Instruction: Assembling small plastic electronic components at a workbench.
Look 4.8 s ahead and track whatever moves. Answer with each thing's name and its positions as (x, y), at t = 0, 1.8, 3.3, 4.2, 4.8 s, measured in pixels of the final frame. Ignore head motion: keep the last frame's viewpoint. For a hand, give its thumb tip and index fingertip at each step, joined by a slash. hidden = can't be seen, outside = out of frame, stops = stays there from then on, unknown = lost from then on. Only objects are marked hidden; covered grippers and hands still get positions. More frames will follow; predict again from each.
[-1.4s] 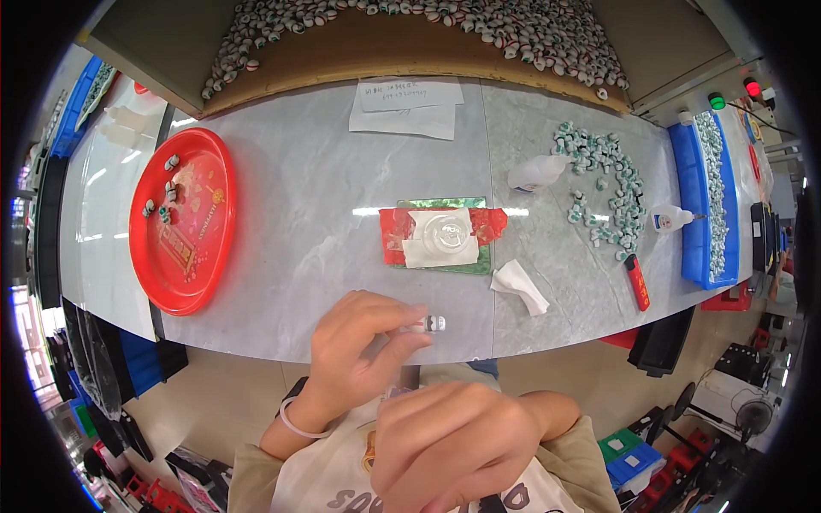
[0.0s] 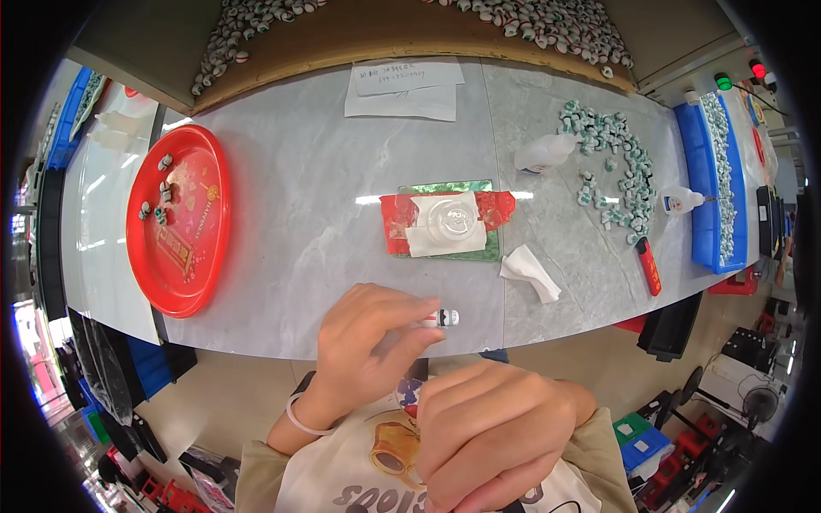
white rounded plastic shell with red stripe: (432, 318) (429, 321) hidden (406, 348) (401, 332)
small white plastic peg piece with black collar: (449, 317) (449, 319) (462, 349) (422, 351) (419, 334)
left hand: (440, 334)/(430, 309) (441, 339)/(424, 304) (464, 372)/(439, 338) (419, 349)/(400, 339) (405, 334)/(399, 330)
right hand: outside/(457, 511) (480, 334)/(491, 312) (461, 360)/(464, 361) (414, 366)/(424, 340) (414, 346)/(427, 311)

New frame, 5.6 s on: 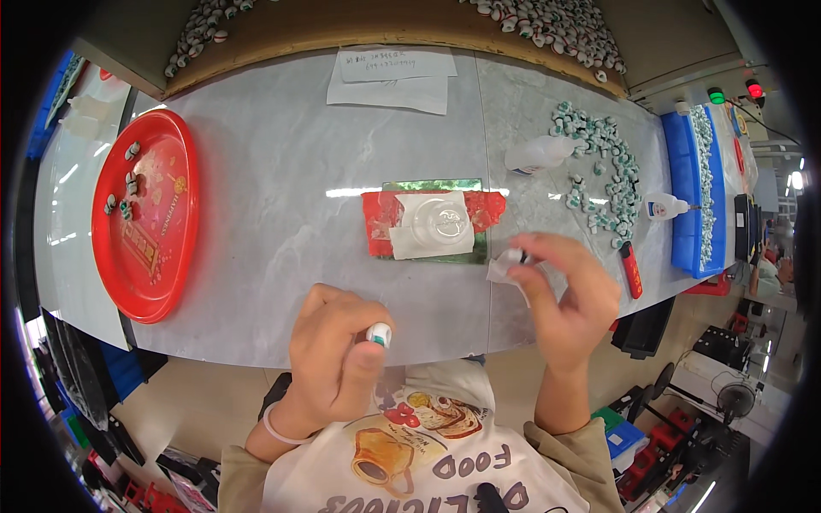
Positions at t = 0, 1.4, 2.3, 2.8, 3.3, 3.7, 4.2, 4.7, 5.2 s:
white rounded plastic shell with red stripe: (378, 336) (414, 346) (420, 344) (413, 338) (407, 330) (402, 320) stops
small white plastic peg piece with black collar: (517, 256) (471, 214) (450, 217) (482, 219) (505, 219) (483, 293) (429, 322) (417, 321) (415, 324)
left hand: (383, 341)/(384, 330) (416, 359)/(408, 326) (418, 355)/(414, 321) (410, 350)/(408, 318) (407, 344)/(405, 313) (406, 336)/(404, 302) (399, 332)/(397, 294) (403, 335)/(390, 299) (397, 331)/(397, 298)
right hand: (509, 273)/(524, 250) (486, 221)/(485, 193) (466, 228)/(472, 207) (497, 231)/(503, 210) (507, 238)/(521, 214) (479, 317)/(506, 284) (438, 330)/(451, 311) (425, 331)/(435, 323) (427, 339)/(435, 322)

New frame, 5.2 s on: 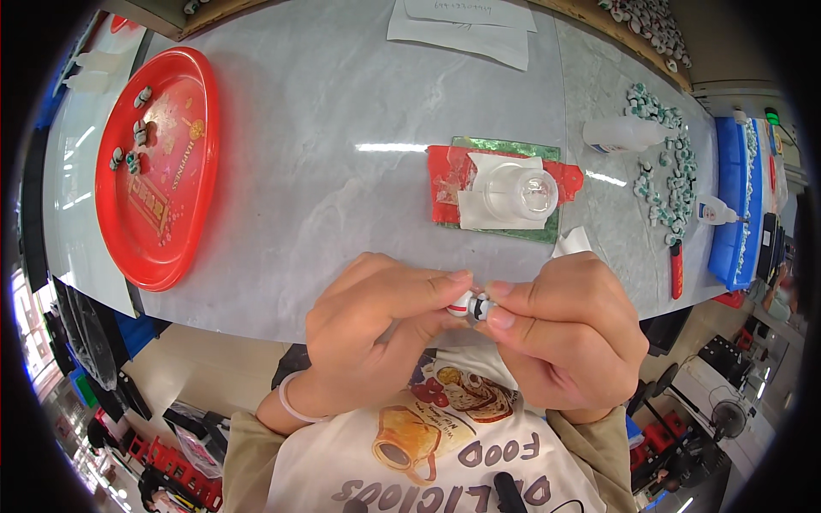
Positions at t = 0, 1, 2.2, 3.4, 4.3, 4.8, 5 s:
white rounded plastic shell with red stripe: (459, 305) (465, 313) (477, 313) (458, 334) (462, 325) (467, 317) (474, 314)
small white plastic peg piece with black collar: (481, 309) (477, 313) (496, 313) (482, 321) (491, 327) (501, 322) (504, 320)
left hand: (451, 311)/(463, 277) (435, 316)/(461, 286) (474, 318)/(479, 292) (473, 348)/(449, 328) (465, 327)/(479, 301) (470, 330)/(460, 293) (475, 329)/(463, 291)
right hand: (491, 327)/(508, 310) (484, 313)/(509, 322) (485, 331)/(513, 297) (485, 331)/(495, 302) (478, 350)/(509, 304) (487, 338)/(521, 301) (485, 343)/(521, 300)

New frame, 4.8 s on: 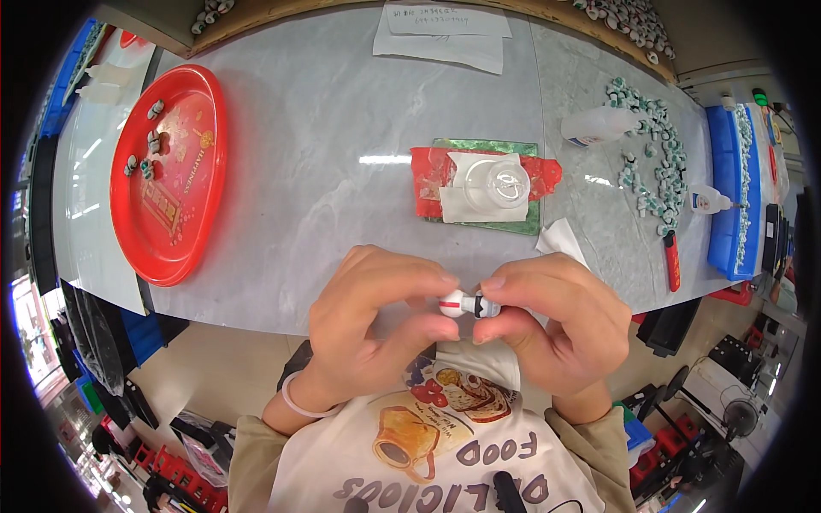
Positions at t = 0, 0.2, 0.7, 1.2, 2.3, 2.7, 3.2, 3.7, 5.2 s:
white rounded plastic shell with red stripe: (452, 304) (459, 301) (448, 299) (443, 297) (445, 294) (449, 292) (454, 292) (469, 290) hidden
small white plastic peg piece with black collar: (482, 307) (483, 305) (468, 303) (462, 299) (457, 295) (461, 292) (470, 298) (470, 305) hidden
left hand: (456, 317)/(443, 279) (460, 316)/(447, 279) (455, 308)/(442, 281) (451, 306)/(437, 283) (436, 295)/(441, 283) (440, 293)/(445, 287) (457, 305)/(451, 277) (469, 322)/(461, 271) (184, 19)/(199, 8)
right hand: (471, 324)/(500, 285) (469, 329)/(500, 285) (456, 326)/(490, 284) (452, 319)/(483, 280) (451, 310)/(478, 275) (453, 308)/(480, 274) (464, 315)/(488, 281) (456, 341)/(497, 290) (479, 346)/(497, 322)

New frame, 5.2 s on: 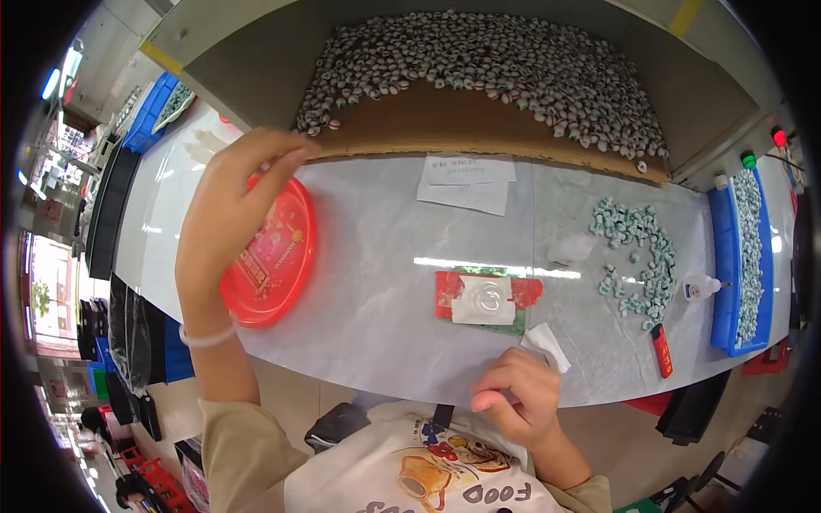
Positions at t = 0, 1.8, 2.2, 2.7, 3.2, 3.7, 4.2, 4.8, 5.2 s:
white rounded plastic shell with red stripe: hidden (456, 375) (464, 387) (471, 392) (466, 388) (460, 374) (458, 372) (459, 375) (462, 383)
small white plastic peg piece with black collar: hidden (545, 328) (510, 292) (505, 295) (502, 299) (512, 362) (476, 378) (469, 376) (470, 383)
left hand: (291, 157)/(298, 145) (454, 390)/(457, 361) (461, 407)/(471, 380) (466, 412)/(479, 386) (465, 406)/(475, 379) (458, 396)/(458, 359) (458, 384)/(456, 355) (460, 387)/(453, 366) (455, 383)/(453, 375)
right hand: (463, 406)/(483, 394) (540, 347)/(544, 323) (522, 306)/(519, 285) (518, 302)/(514, 288) (517, 307)/(514, 291) (506, 374)/(527, 350) (473, 391)/(491, 375) (467, 386)/(478, 373) (469, 392)/(479, 384)

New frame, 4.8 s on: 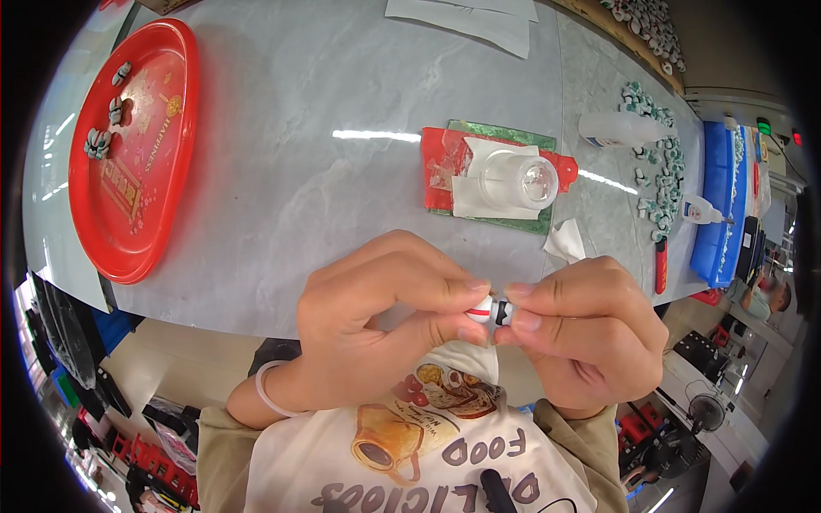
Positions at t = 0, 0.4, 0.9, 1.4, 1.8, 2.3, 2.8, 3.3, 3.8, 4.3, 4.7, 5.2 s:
white rounded plastic shell with red stripe: (480, 309) (479, 318) (478, 319) (475, 324) (474, 325) (472, 322) (470, 319) (467, 318) (463, 312) (439, 309) (419, 307) (470, 314)
small white plastic peg piece with black collar: (503, 313) (498, 321) (496, 320) (492, 325) (491, 325) (487, 321) (484, 318) (481, 317) (485, 305) (457, 312) (460, 317) (520, 331)
left hand: (478, 325)/(473, 297) (461, 315)/(472, 311) (461, 317)/(470, 311) (457, 319)/(462, 318) (460, 320)/(461, 318) unknown
right hand: (496, 327)/(526, 311) (495, 332)/(519, 324) (498, 325)/(518, 322) (496, 323)/(518, 329) (503, 319)/(516, 327) (508, 309)/(514, 322) (511, 304)/(512, 319) (506, 303)/(512, 319) (489, 321)/(487, 302) (478, 321)/(468, 319) (477, 330)/(473, 310) (503, 378)/(518, 312)

